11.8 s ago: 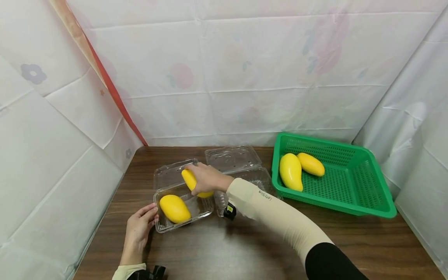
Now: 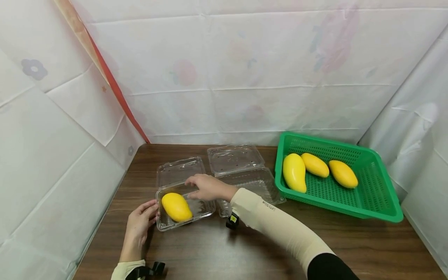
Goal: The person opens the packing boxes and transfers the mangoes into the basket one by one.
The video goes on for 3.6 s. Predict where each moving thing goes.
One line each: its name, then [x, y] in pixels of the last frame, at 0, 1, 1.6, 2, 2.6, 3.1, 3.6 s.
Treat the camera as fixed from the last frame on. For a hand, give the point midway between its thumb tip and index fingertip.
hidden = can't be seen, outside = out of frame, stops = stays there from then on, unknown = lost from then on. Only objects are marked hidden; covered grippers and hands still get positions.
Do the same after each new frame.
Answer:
yellow mango: [177, 207] [177, 207] [176, 207] [176, 207] [179, 206] [182, 204] [187, 195]
right hand: [180, 192] [168, 204] [165, 207] [165, 207] [169, 207] [172, 203] [176, 196]

